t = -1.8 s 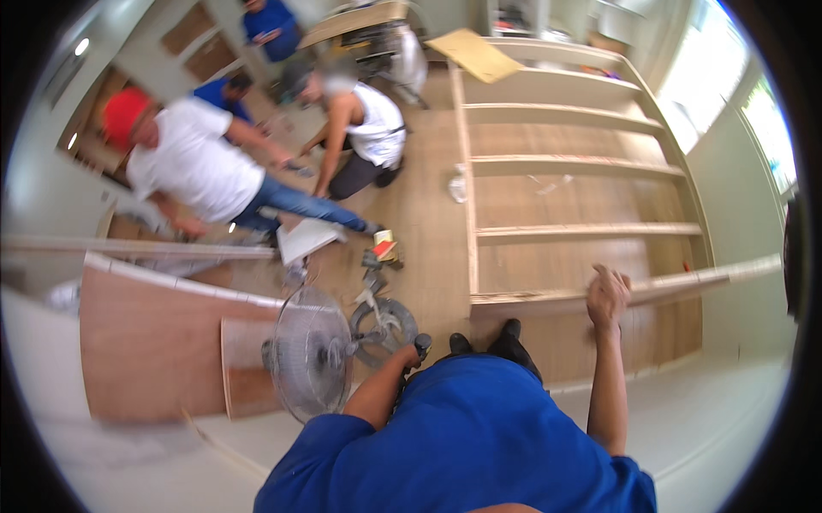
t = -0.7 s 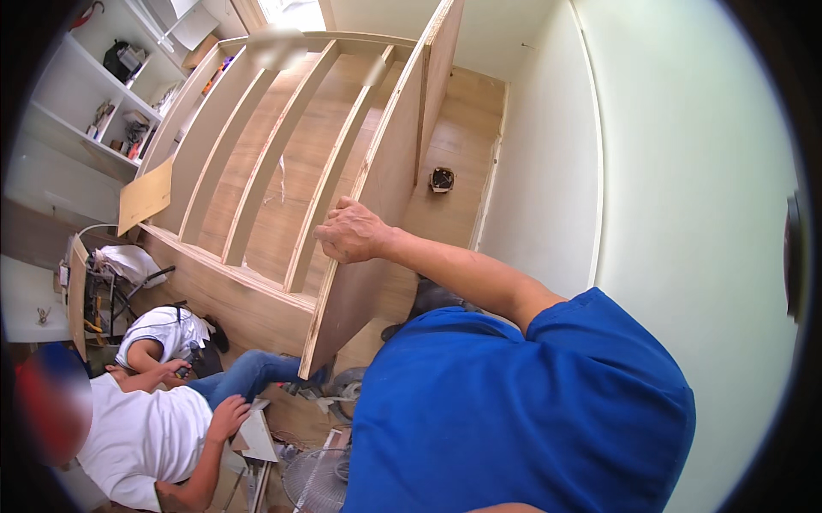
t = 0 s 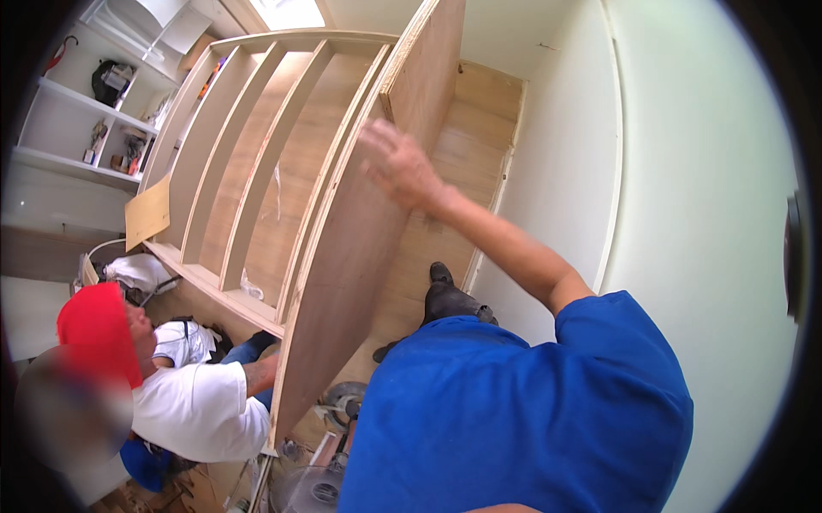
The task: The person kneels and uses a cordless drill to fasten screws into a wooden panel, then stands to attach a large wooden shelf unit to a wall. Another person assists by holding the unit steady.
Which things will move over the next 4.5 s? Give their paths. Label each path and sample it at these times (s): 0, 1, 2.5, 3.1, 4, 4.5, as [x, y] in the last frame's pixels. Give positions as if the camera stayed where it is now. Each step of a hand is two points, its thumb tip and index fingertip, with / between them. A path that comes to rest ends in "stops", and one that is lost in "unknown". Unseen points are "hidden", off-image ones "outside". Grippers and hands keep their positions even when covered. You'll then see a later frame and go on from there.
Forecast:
black and yellow cordless drill: hidden hidden [484, 266] [485, 258] [516, 163] [509, 131]
left hand: [369, 399]/[365, 396] [372, 324]/[368, 317] [490, 255]/[464, 286] [494, 246]/[475, 281] [511, 152]/[513, 191] [503, 124]/[506, 155]
right hand: [362, 168]/[362, 135] [417, 90]/[404, 72] [428, 16]/[443, 19] [457, 14]/[439, 24] [453, 11]/[433, 12] [442, 16]/[413, 18]

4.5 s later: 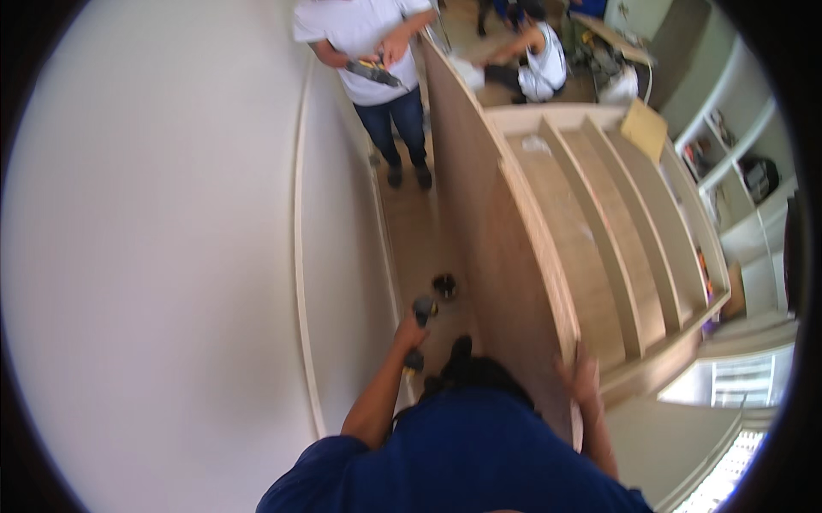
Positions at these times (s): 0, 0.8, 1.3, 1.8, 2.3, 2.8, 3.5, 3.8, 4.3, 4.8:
black and yellow cordless drill: [419, 328] [396, 362] [398, 367] [392, 380] [376, 398] [402, 387] [386, 383] [391, 377] [409, 361] [413, 367]
left hand: [428, 330]/[410, 301] [405, 366]/[405, 347] [410, 371]/[409, 354] [401, 382]/[395, 358] [386, 403]/[383, 387] [411, 392]/[410, 375] [392, 391]/[390, 364] [401, 381]/[398, 359] [416, 371]/[415, 352] [415, 378]/[407, 346]
right hand: [554, 363]/[579, 340] [572, 352]/[564, 332] [586, 327]/[572, 316] [531, 143]/[523, 150] [538, 226]/[526, 219] [555, 356]/[551, 329] [555, 360]/[547, 357] [548, 356]/[548, 334] [541, 336]/[560, 307] [550, 342]/[568, 318]

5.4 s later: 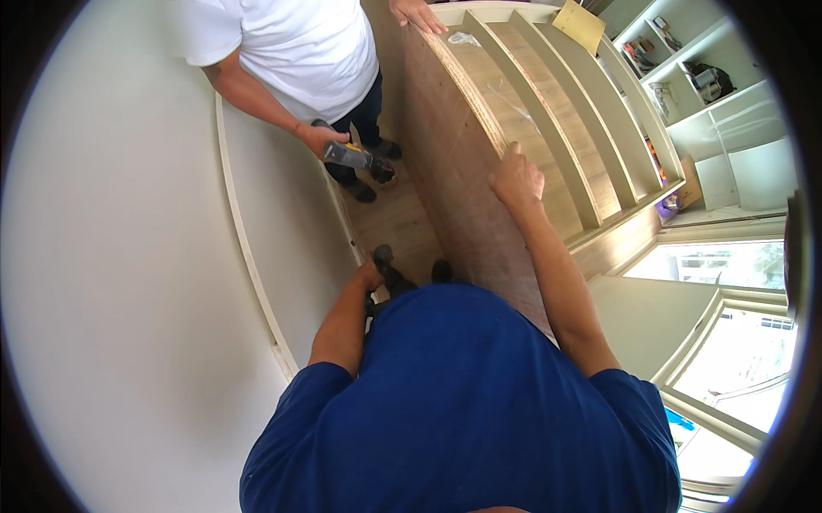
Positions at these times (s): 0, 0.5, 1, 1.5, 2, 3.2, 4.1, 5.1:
black and yellow cordless drill: [379, 265] [381, 267] [370, 278] [358, 286] [351, 292] [382, 276] [380, 278] [364, 288]
left hand: [383, 282]/[366, 251] [385, 284]/[369, 254] [376, 292]/[360, 258] [365, 296]/[350, 262] [361, 300]/[343, 267] [382, 293]/[363, 264] [386, 290]/[370, 266] [369, 300]/[362, 272]
right hand: [504, 174]/[517, 155] [503, 180]/[521, 152] [500, 203]/[509, 158] [480, 177]/[486, 133] [490, 192]/[489, 150] [493, 172]/[488, 126] [485, 60]/[506, 21] [511, 271]/[515, 231]

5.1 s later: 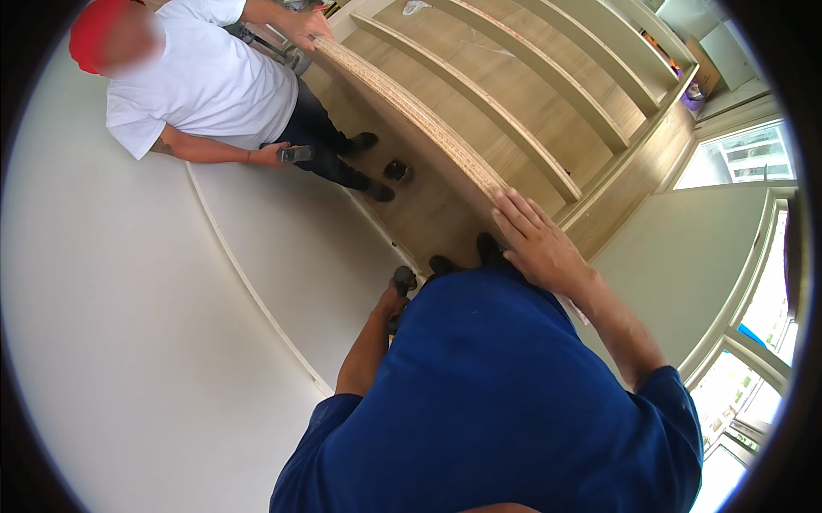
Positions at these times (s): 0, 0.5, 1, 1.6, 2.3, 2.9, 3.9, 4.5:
black and yellow cordless drill: [402, 290] [408, 282] [400, 297] [390, 301] [377, 238] [387, 192] [400, 271] [411, 274]
left hand: [409, 300]/[396, 275] [414, 294]/[403, 273] [409, 309]/[394, 286] [399, 308]/[383, 282] [383, 244]/[379, 236] [300, 157]/[314, 161] [407, 280]/[399, 262] [417, 287]/[407, 267]
right hand: [507, 253]/[496, 209] [500, 237]/[488, 189] [416, 151]/[402, 106] [454, 198]/[438, 147] [588, 307]/[593, 297] [588, 318]/[592, 295] [554, 259]/[554, 248] [521, 212]/[519, 209]

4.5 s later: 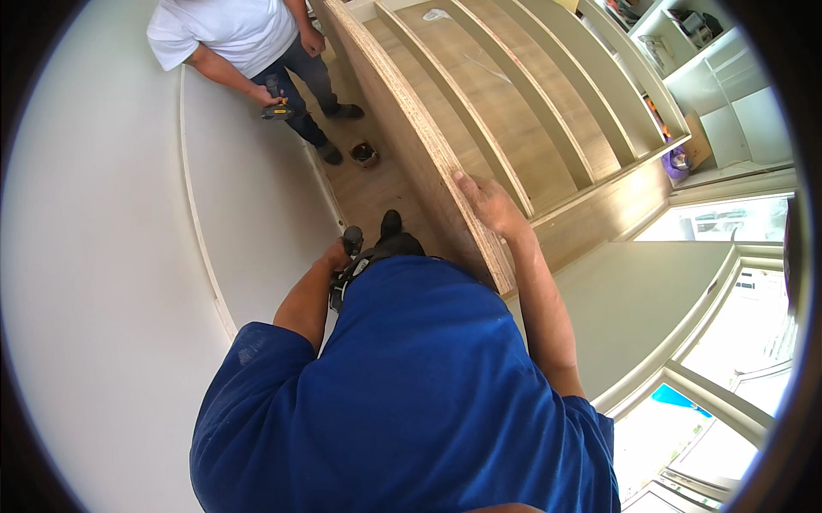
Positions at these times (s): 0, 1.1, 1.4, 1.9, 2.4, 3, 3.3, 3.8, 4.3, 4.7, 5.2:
black and yellow cordless drill: [349, 246] [362, 253] [357, 260] [358, 268] [358, 264] [361, 251] [361, 262] [361, 261] [367, 254] stops
left hand: [351, 260]/[347, 240] [362, 270]/[353, 249] [355, 278]/[349, 260] [356, 279]/[352, 276] [357, 274]/[353, 273] [364, 266]/[360, 262] [363, 275]/[360, 272] [363, 276]/[356, 274] [367, 270]/[362, 267] [365, 272]/[357, 264] [362, 271]/[354, 263]
right hand: [457, 173]/[460, 182] [472, 226]/[489, 195] [471, 226]/[488, 192] [472, 231]/[471, 183] [487, 269]/[489, 229] [491, 267]/[490, 221] stops

